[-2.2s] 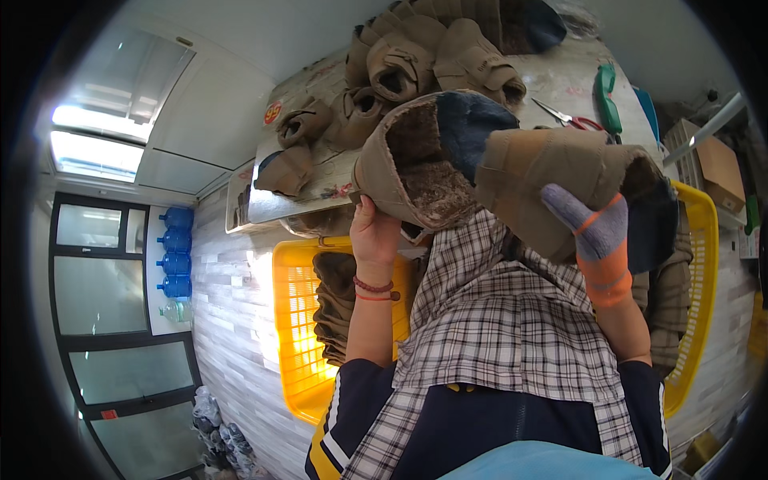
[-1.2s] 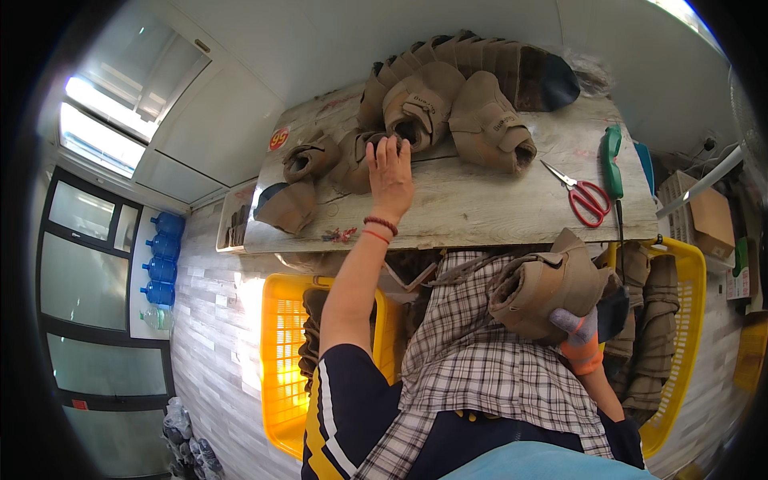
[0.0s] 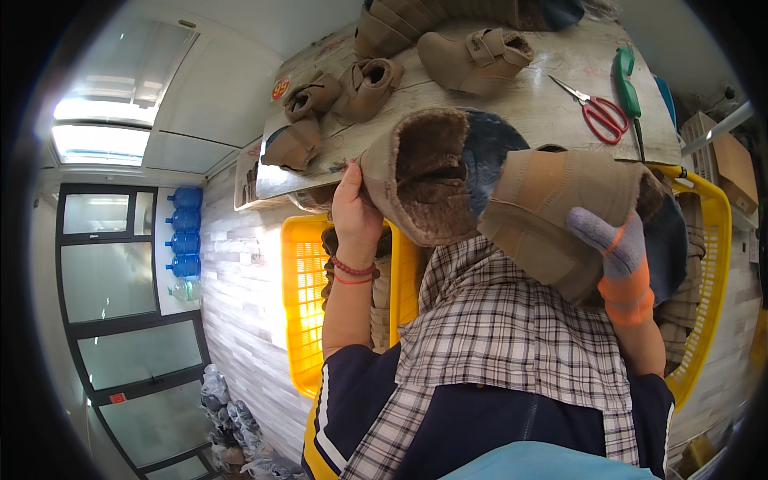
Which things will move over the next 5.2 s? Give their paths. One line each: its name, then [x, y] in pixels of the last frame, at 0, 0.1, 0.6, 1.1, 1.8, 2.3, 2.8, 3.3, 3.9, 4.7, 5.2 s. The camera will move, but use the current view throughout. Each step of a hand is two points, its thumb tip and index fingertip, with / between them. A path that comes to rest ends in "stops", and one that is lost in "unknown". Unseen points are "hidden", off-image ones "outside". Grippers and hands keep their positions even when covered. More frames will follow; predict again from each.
stack of nested brown shoe uppers: [574, 222] [558, 222] [608, 187] [614, 201] [567, 227] [547, 219] [549, 221] [562, 221] [567, 192] [548, 208] [552, 224]
brown fur-lined shoe upper: [434, 174] [441, 186] [539, 174] [539, 185] [457, 205] [454, 202] hidden hidden hidden hidden hidden
brown fur-lined shoe upper: [474, 61] [474, 61] [474, 61] [474, 61] [474, 61] [474, 61] [474, 61] [410, 42] [407, 182] [466, 212] [495, 222]
left hand: [350, 165]/[369, 158] [364, 163]/[385, 153] [571, 262]/[560, 235] [549, 268]/[538, 247] [434, 212]/[451, 199] [477, 226]/[477, 194] [441, 124]/[435, 118] [387, 48]/[385, 39] [347, 222]/[359, 200] [430, 239]/[424, 180] [501, 242]/[490, 187]
right hand: [574, 217]/[572, 185] [553, 213]/[552, 185] [608, 246]/[603, 203] [602, 261]/[608, 215] [553, 222]/[552, 200] [520, 228]/[520, 204] [516, 241]/[521, 217] [539, 238]/[539, 213] [601, 193]/[594, 150] [541, 223]/[546, 190] [537, 254]/[541, 206]

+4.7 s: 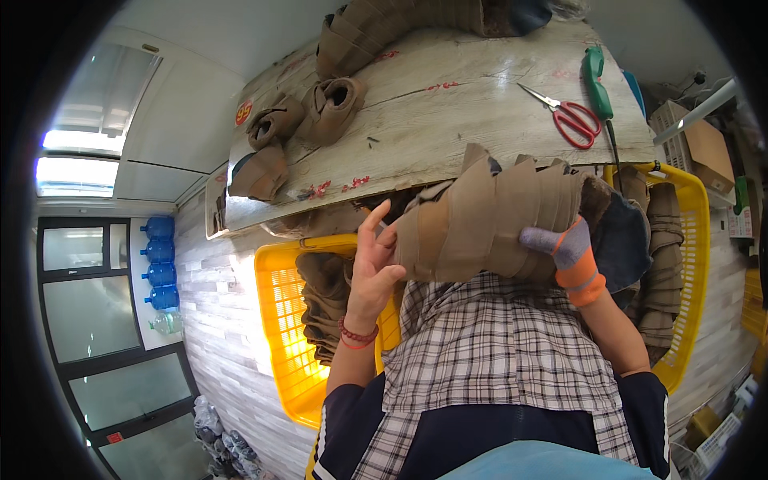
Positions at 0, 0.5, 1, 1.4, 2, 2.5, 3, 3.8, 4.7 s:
stack of nested brown shoe uppers: [528, 224] [536, 232] [530, 229] [529, 227] [543, 217] [540, 230] [530, 245] [530, 241] [560, 255]
brown fur-lined shoe upper: [444, 234] [473, 241] hidden hidden hidden hidden hidden hidden hidden
brown fur-lined shoe upper: [330, 110] [330, 110] [320, 107] [306, 122] [395, 202] [430, 240] [449, 261] hidden hidden
brown fur-lined shoe upper: [259, 174] [259, 174] [259, 174] [259, 174] [259, 174] [259, 174] [259, 174] [248, 176] [432, 198]
left hand: [411, 267]/[399, 206] [483, 262]/[466, 206] [350, 115]/[337, 109] [253, 171]/[253, 156] [351, 243]/[352, 211] [409, 269]/[397, 200] [448, 281]/[445, 220] [259, 192]/[247, 170] [364, 191]/[370, 176]
right hand: [522, 239]/[524, 204] [518, 269]/[519, 219] [530, 267]/[529, 229] [543, 256]/[540, 223] [557, 230]/[559, 203] [543, 265]/[546, 220] [538, 272]/[534, 227] [533, 273]/[530, 232] [597, 289]/[602, 248]

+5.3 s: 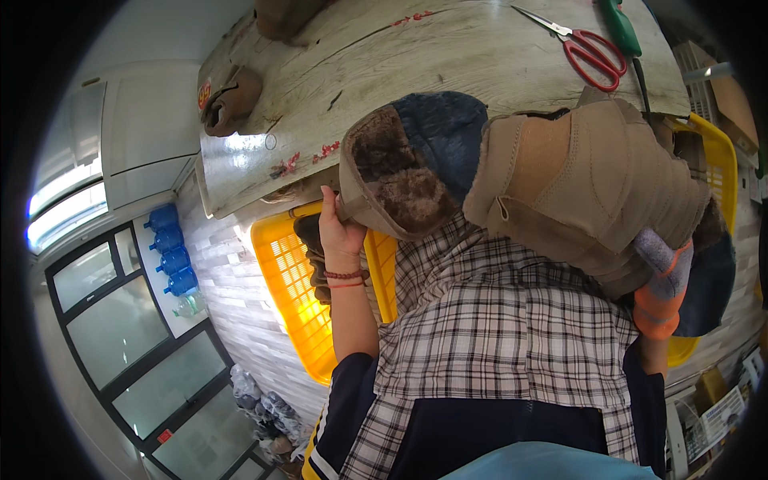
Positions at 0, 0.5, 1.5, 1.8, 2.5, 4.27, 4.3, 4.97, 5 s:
stack of nested brown shoe uppers: [588, 192] [572, 184] [517, 204] stops
brown fur-lined shoe upper: [410, 164] [416, 190] hidden hidden hidden hidden hidden hidden hidden
brown fur-lined shoe upper: [232, 102] [232, 102] [232, 102] [234, 99] [428, 59] [448, 52] stops
red-handled scissors: [576, 43] [576, 43] [576, 43] [576, 43] [576, 43] outside outside outside outside
left hand: [328, 190]/[351, 179] [360, 208]/[372, 179] [255, 176]/[257, 176] [218, 124]/[211, 128] [373, 69]/[366, 56] [379, 31]/[378, 29] [380, 31]/[379, 28] [375, 35]/[376, 31] [374, 36]/[375, 32]
right hand: [637, 239]/[645, 198] [590, 228]/[601, 190] [578, 258]/[575, 231] [703, 101]/[700, 111] [642, 49]/[646, 46] outside outside outside outside

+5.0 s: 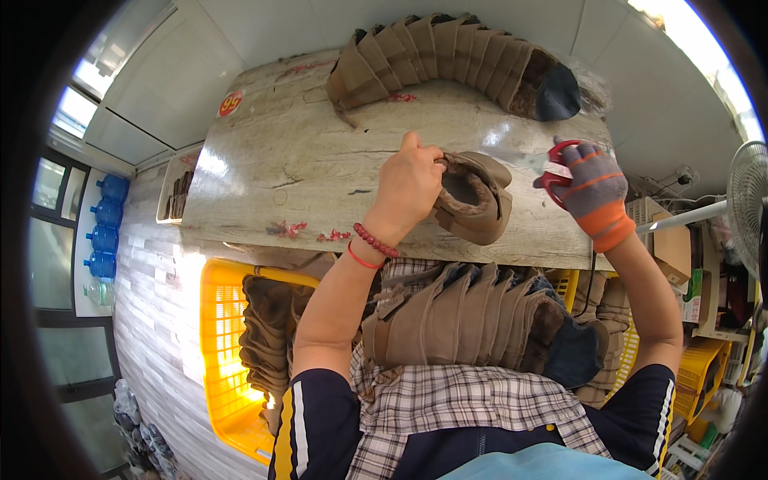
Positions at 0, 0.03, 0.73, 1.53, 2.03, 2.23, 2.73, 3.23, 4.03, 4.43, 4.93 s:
stack of nested brown shoe uppers: [478, 319] [478, 319] [478, 319] [478, 313] [481, 300] [489, 317] [473, 309] [528, 238] [583, 159] [567, 144] [571, 145]
brown fur-lined shoe upper: [472, 197] [471, 197] [540, 180] [554, 346] [546, 338] [553, 338] hidden hidden hidden hidden hidden
red-handled scissors: [550, 168] [561, 170] [550, 183] [539, 194] stops
left hand: [440, 166]/[439, 162] [438, 166]/[437, 162] [485, 195]/[495, 199] [488, 334]/[497, 341] [487, 340]/[495, 344] [445, 295]/[462, 281] [377, 314]/[387, 306] [414, 210]/[426, 178] [519, 87]/[512, 83] [502, 83]/[494, 77] [502, 98]/[495, 96]
right hand: [549, 180]/[563, 151] [550, 179]/[566, 152] [513, 249]/[517, 212] [523, 344]/[522, 327] [504, 329]/[508, 312] [518, 355]/[509, 322] [499, 331]/[493, 313] [571, 325]/[573, 279] [616, 180]/[613, 164] [592, 136]/[582, 145] [571, 125]/[570, 129]

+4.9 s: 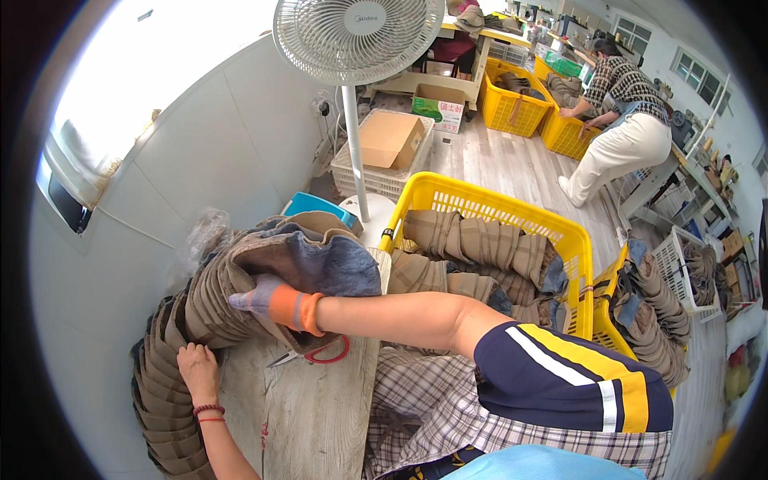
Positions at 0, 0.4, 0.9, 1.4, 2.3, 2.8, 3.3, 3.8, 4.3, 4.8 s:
stack of nested brown shoe uppers: [258, 276] [243, 298] [237, 314] [259, 286] [246, 312] [240, 301] [223, 330] [218, 383] [217, 379] [219, 359]
curved row of nested brown shoe uppers: [162, 390] [162, 390] [154, 434] [165, 404] [158, 431] [156, 446] outside outside outside outside
left hand: [205, 348]/[204, 355] [193, 366]/[191, 368] [152, 327]/[142, 327] [191, 335]/[173, 317] [188, 350]/[172, 332] [157, 333]/[159, 344] [177, 403]/[185, 413] [176, 476]/[167, 472] outside outside
right hand: [232, 300]/[238, 289] [229, 330]/[243, 326] [244, 314]/[240, 315] [240, 319]/[233, 312] [264, 301]/[250, 303] [259, 290]/[251, 290] [227, 288]/[222, 296] [244, 279]/[240, 288] [263, 288]/[258, 286] [259, 296]/[256, 290]

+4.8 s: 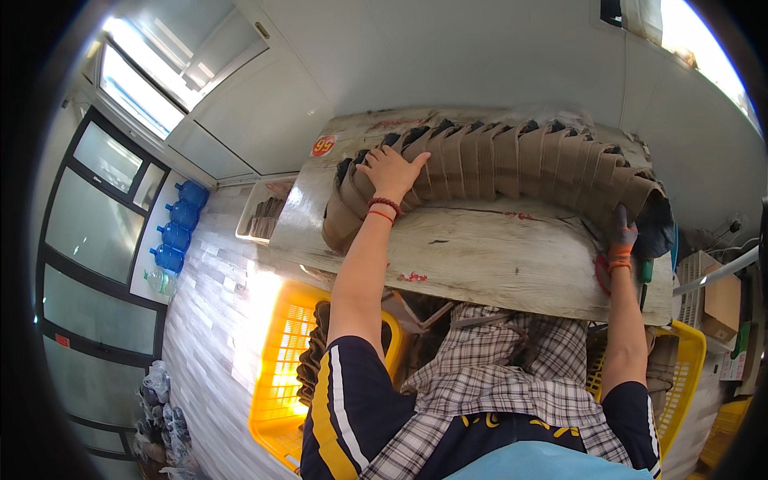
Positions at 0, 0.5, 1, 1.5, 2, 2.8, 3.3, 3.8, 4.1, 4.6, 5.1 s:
stack of nested brown shoe uppers: [576, 174] [587, 178] [596, 180] [602, 185] [617, 193] [601, 190] [599, 182] stops
curved row of nested brown shoe uppers: [408, 170] [406, 166] [415, 163] [430, 166] [465, 156] [483, 155] [482, 144] [482, 140] [485, 139] [484, 149] [481, 154]
left hand: [422, 154]/[382, 151] [445, 153]/[456, 138] [492, 135]/[524, 118] [558, 161]/[539, 138] [580, 153]/[582, 152] [587, 152]/[570, 142] [585, 147]/[574, 142] stops
right hand: [620, 208]/[620, 204] [617, 208]/[615, 203] [615, 207]/[613, 203] [610, 208]/[612, 203] [613, 197]/[621, 196] [584, 201]/[589, 204] [586, 216]/[597, 205] stops

